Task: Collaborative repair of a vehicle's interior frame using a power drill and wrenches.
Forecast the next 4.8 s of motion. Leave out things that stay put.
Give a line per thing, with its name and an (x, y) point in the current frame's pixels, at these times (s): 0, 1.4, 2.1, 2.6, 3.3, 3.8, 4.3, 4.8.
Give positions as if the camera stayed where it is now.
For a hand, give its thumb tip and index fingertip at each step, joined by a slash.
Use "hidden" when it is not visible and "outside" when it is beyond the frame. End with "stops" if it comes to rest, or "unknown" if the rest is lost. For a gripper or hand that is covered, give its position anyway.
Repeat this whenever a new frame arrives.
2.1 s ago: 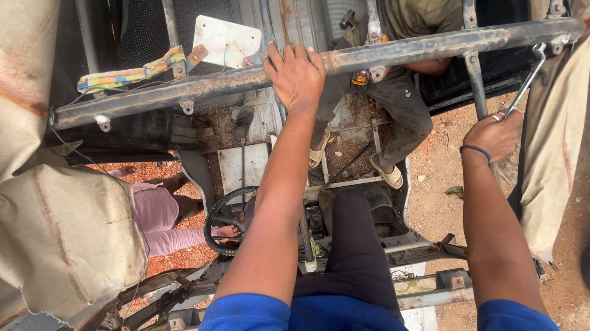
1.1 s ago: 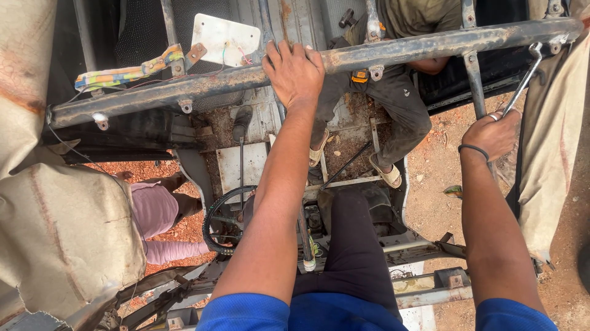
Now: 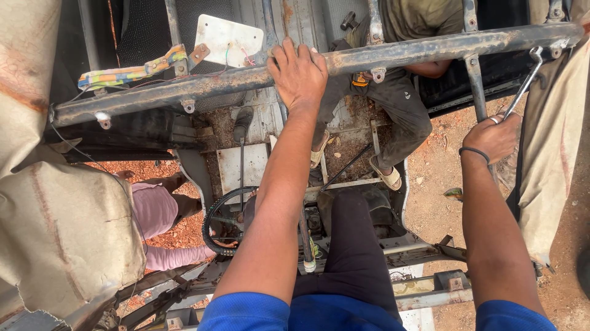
silver offset ring wrench: (523, 87) (523, 87) (524, 74) (522, 96) (530, 82) stops
left hand: (313, 51)/(301, 54) (315, 54)/(302, 53) (210, 85)/(191, 62) (163, 84)/(145, 73) (164, 77)/(156, 78) (165, 77)/(158, 78) (167, 81)/(161, 80) (167, 81)/(162, 81)
right hand: (502, 115)/(506, 119) (502, 116)/(506, 122) (501, 102)/(505, 108) (509, 111)/(513, 116) (511, 108)/(515, 112) (509, 108)/(513, 113) (511, 109)/(514, 115) (506, 112)/(511, 118)

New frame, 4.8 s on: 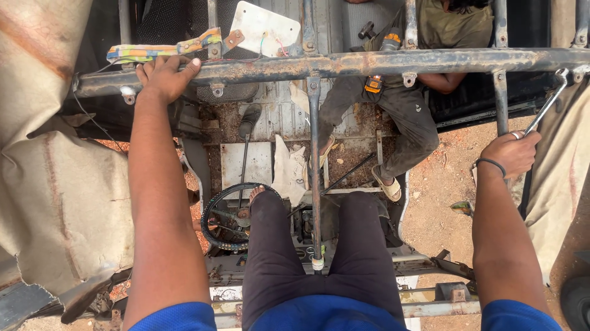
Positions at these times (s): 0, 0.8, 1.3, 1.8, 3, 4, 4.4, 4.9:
left hand: (200, 63)/(191, 64) (201, 62)/(192, 64) (200, 63)/(191, 64) (199, 64)/(190, 65) (198, 64)/(184, 53) stops

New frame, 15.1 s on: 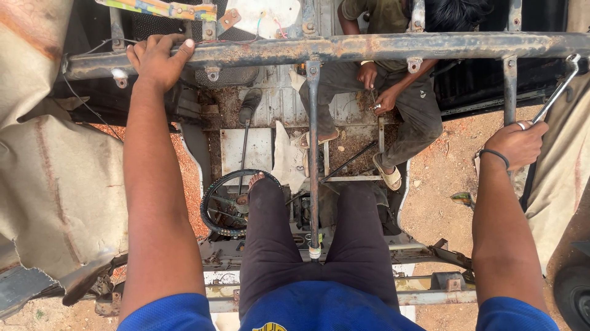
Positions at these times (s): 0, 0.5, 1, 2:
left hand: (193, 45)/(183, 39) (193, 42)/(183, 37) (191, 42)/(182, 36) (193, 41)/(168, 29)

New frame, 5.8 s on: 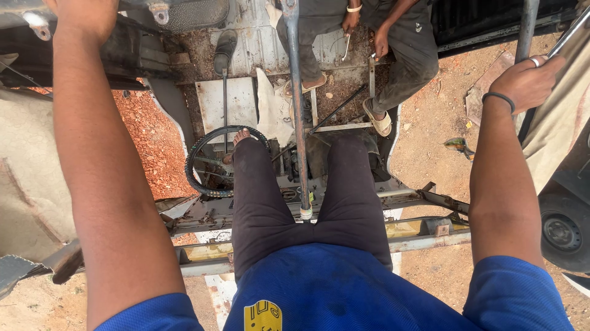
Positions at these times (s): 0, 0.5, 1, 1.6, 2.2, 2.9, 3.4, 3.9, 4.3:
silver offset ring wrench: (569, 33) (566, 39) (570, 35) (572, 29) (569, 25) (560, 45) (557, 40) (553, 35) (556, 29)
right hand: (547, 57)/(547, 64) (548, 59)/(546, 66) (543, 62)/(544, 70) (539, 64)/(537, 74) (538, 62)/(538, 70) (543, 66)/(543, 72) (540, 44)/(531, 60) (533, 53)/(541, 58) (532, 56)/(533, 64)

